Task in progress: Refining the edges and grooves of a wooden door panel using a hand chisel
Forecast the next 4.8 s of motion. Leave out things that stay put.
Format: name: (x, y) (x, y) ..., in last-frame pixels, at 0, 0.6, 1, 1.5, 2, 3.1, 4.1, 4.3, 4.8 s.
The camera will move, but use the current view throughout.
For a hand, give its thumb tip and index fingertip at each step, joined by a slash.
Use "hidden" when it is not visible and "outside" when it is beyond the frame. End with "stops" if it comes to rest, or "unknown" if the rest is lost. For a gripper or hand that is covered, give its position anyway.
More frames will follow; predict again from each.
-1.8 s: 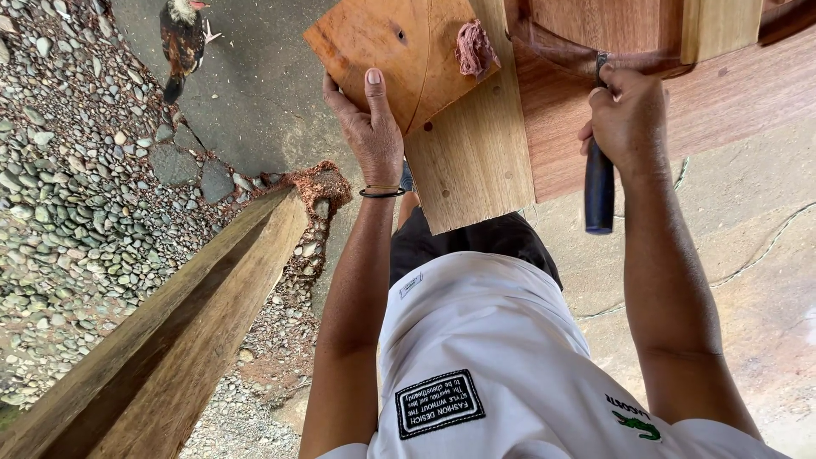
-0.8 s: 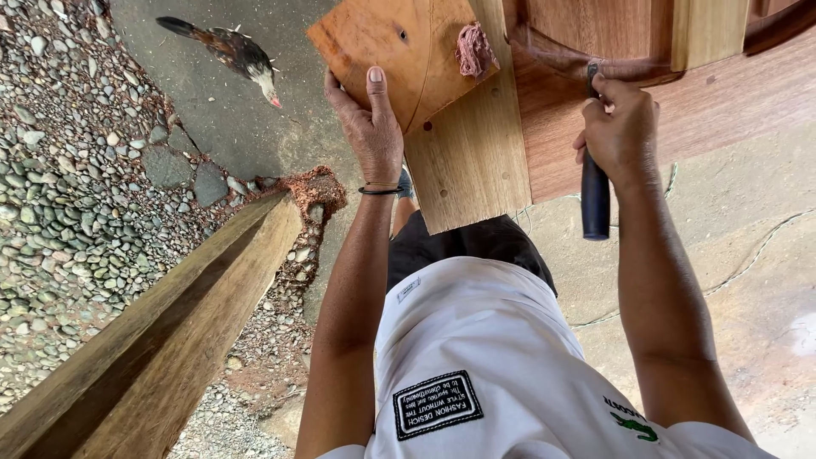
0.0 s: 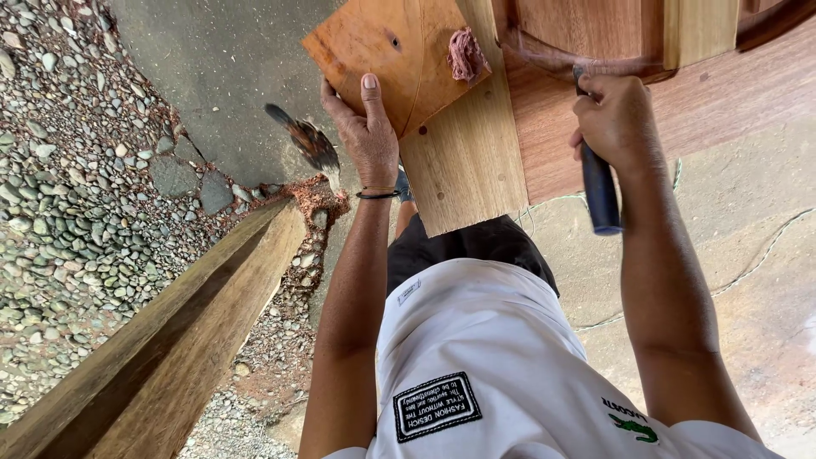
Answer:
hand chisel with dark blue handle: (593, 150) (576, 146) (574, 146) (632, 166) (668, 107) (742, 84) (696, 133) (701, 112) (679, 89)
left hand: (365, 82)/(328, 71) (363, 84)/(329, 71) (365, 85)/(328, 70) (365, 86)/(328, 74) (365, 85)/(329, 72) (373, 116)/(337, 106) (495, 145)/(457, 124) (505, 143)/(475, 125) (498, 144)/(472, 126)
right hand: (577, 103)/(579, 82) (570, 94)/(569, 77) (568, 94)/(575, 79) (599, 114)/(597, 93) (609, 94)/(589, 71) (660, 85)/(628, 64) (666, 109)/(656, 92) (668, 94)/(660, 72) (607, 85)/(590, 57)

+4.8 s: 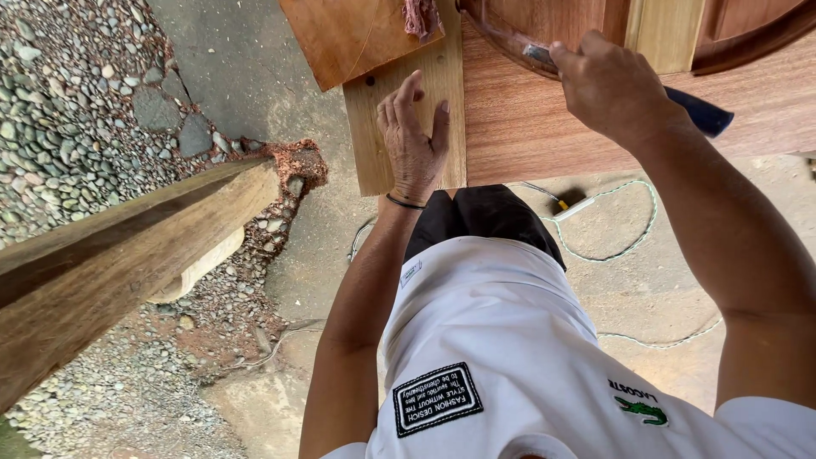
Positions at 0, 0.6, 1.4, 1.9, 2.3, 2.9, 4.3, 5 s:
hand chisel with dark blue handle: (627, 88) (636, 80) (642, 60) (637, 56) (674, 78) (647, 62) (608, 59) (636, 75)
right hand: (561, 71)/(552, 41) (572, 70)/(562, 49) (570, 67)/(566, 58) (572, 63)/(565, 57) (601, 78)/(596, 73) (570, 53)/(567, 37) (547, 45)/(547, 40) (570, 64)/(558, 50)

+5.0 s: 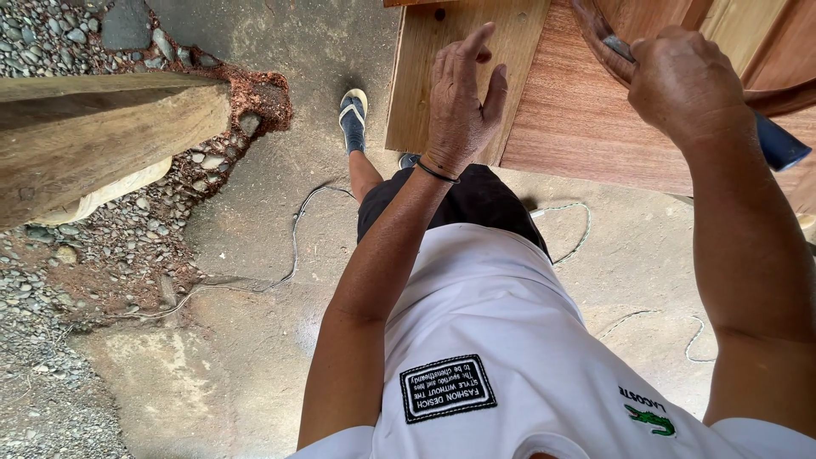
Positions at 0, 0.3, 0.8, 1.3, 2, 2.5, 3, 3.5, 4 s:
hand chisel with dark blue handle: (704, 99) (744, 117) (718, 189) (745, 213) (747, 196) (730, 197) (720, 207) (720, 212) (711, 217)
left hand: (500, 66)/(490, 28) (502, 67)/(493, 31) (637, 66)/outside (710, 175)/(699, 97) (631, 65)/(628, 39) (599, 66)/(608, 34) (601, 74)/(606, 35) outside outside
right hand: (646, 70)/(632, 52) (707, 89)/(703, 68) (709, 167)/(705, 140) (747, 192)/(748, 169) (748, 172)/(750, 147) (729, 175)/(732, 154) (722, 187)/(727, 167) (724, 191)/(727, 173) (715, 196)/(722, 176)

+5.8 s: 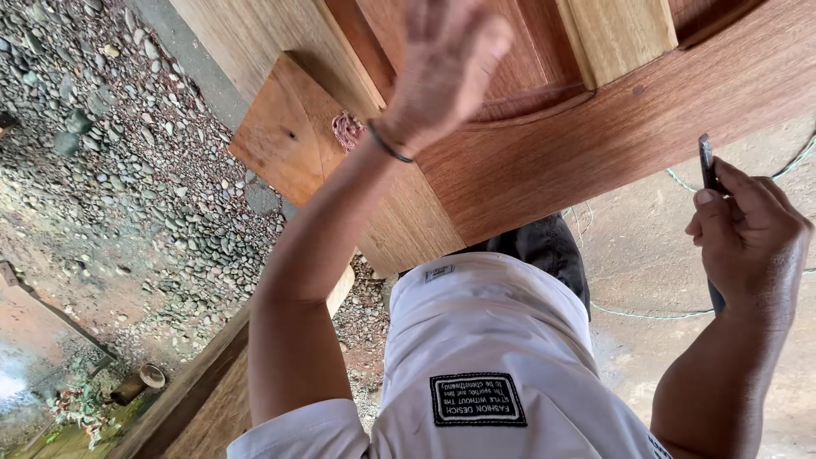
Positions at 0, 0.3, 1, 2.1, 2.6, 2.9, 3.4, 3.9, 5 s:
hand chisel with dark blue handle: (713, 222) (713, 213) (671, 144) (397, 240) (400, 236) (400, 237) (407, 236) stops
left hand: (497, 38)/(503, 46) (82, 10)/outside (443, 178)/(436, 201) (438, 230)/(426, 228) (439, 227)/(428, 226) (438, 228)/(429, 227) (447, 228)/(434, 226) (437, 227)/(426, 225) (441, 226)/(428, 225)
right hand: (706, 194)/(712, 163) (703, 187)/(708, 155) (658, 114)/(645, 96) (495, 160)/(459, 115) (510, 155)/(473, 113) (487, 153)/(450, 111) (496, 151)/(451, 111) (456, 150)/(421, 110) (453, 154)/(424, 109)

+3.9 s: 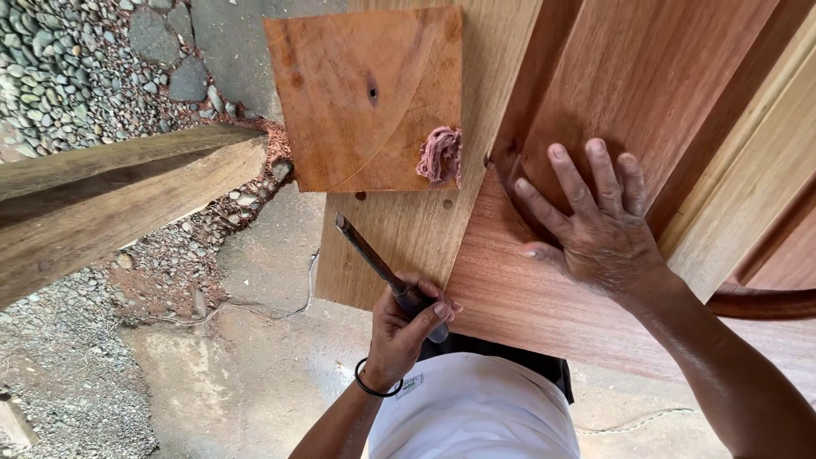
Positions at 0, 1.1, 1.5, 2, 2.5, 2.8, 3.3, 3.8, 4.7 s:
right hand: (521, 252)/(518, 186) (524, 259)/(523, 189) (527, 267)/(527, 195) (517, 247)/(513, 174) (515, 226)/(525, 149) (506, 216)/(513, 131) (559, 215)/(554, 194) (528, 218)/(540, 198) (534, 246)/(533, 183)

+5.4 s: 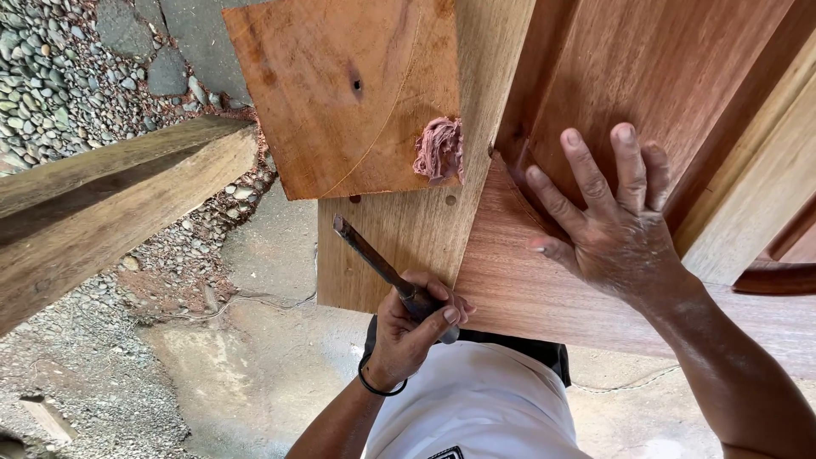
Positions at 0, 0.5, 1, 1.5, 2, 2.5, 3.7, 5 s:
right hand: (530, 248)/(529, 172) (600, 238)/(610, 236) (524, 270)/(528, 204) (642, 300)/(641, 282) outside (582, 261)/(579, 241) (658, 266)/(595, 244) (673, 281)/(649, 274)

